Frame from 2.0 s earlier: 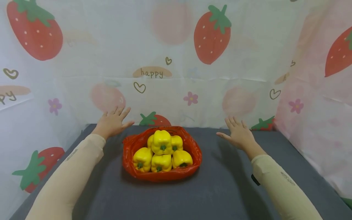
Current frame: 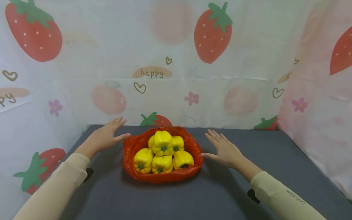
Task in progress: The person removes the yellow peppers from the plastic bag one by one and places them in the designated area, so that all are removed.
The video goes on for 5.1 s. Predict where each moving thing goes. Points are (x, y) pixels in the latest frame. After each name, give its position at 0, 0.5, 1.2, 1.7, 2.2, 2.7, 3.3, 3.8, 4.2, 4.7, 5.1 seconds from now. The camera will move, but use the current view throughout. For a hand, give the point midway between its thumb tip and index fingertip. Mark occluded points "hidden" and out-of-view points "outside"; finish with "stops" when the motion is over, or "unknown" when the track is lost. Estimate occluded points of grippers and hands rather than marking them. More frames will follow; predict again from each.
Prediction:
left hand: (130, 127) (128, 130) (130, 136) (131, 139) stops
right hand: (200, 142) (199, 144) (196, 142) (195, 143) (190, 142) (183, 141) (172, 140) (164, 138) (161, 136) stops

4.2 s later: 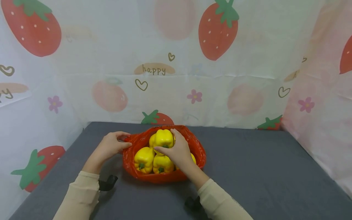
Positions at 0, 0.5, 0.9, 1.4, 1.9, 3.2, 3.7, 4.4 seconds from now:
yellow bell pepper: (164, 140) (164, 140) (164, 139) (168, 137) (175, 137) (206, 130) (216, 130) (223, 133)
right hand: (162, 135) (162, 135) (162, 135) (165, 134) (173, 133) (202, 127) (212, 126) (219, 129)

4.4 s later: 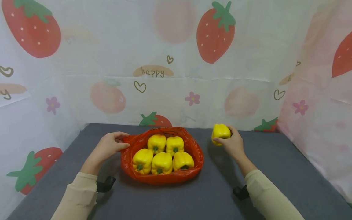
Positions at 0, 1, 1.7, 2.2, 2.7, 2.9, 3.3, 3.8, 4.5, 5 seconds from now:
yellow bell pepper: (221, 134) (218, 138) (218, 141) (218, 140) (218, 140) (218, 140) stops
right hand: (216, 130) (214, 133) (216, 136) (216, 136) (215, 136) (216, 134) (208, 132) (196, 139) (185, 150) (181, 152)

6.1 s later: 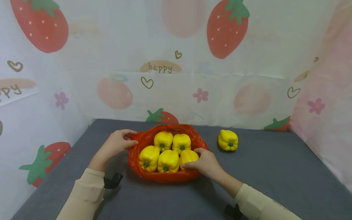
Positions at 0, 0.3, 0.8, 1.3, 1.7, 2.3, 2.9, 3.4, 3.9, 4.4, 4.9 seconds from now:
yellow bell pepper: (189, 159) (189, 159) (189, 156) (191, 151) (196, 148) (212, 143) (230, 141) (242, 139) (249, 136) (254, 135) (254, 135)
right hand: (186, 154) (185, 154) (186, 150) (189, 143) (193, 140) (207, 137) (224, 134) (234, 132) (242, 130) (247, 127) (248, 128)

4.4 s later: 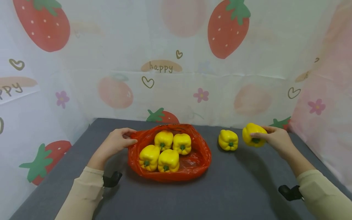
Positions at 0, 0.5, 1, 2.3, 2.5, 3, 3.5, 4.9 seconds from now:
right hand: (248, 128) (248, 129) (247, 130) (247, 135) (246, 134) (240, 125) (219, 129) (176, 149)

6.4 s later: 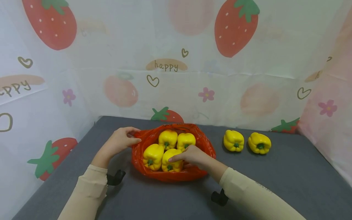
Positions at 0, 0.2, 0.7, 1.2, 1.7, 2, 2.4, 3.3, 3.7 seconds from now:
yellow bell pepper: (172, 161) (172, 161) (174, 157) (183, 153) (199, 149) (207, 150) (220, 152) (238, 161) (243, 164)
right hand: (172, 157) (172, 156) (174, 151) (184, 144) (198, 142) (204, 144) (217, 146) (234, 155) (238, 157)

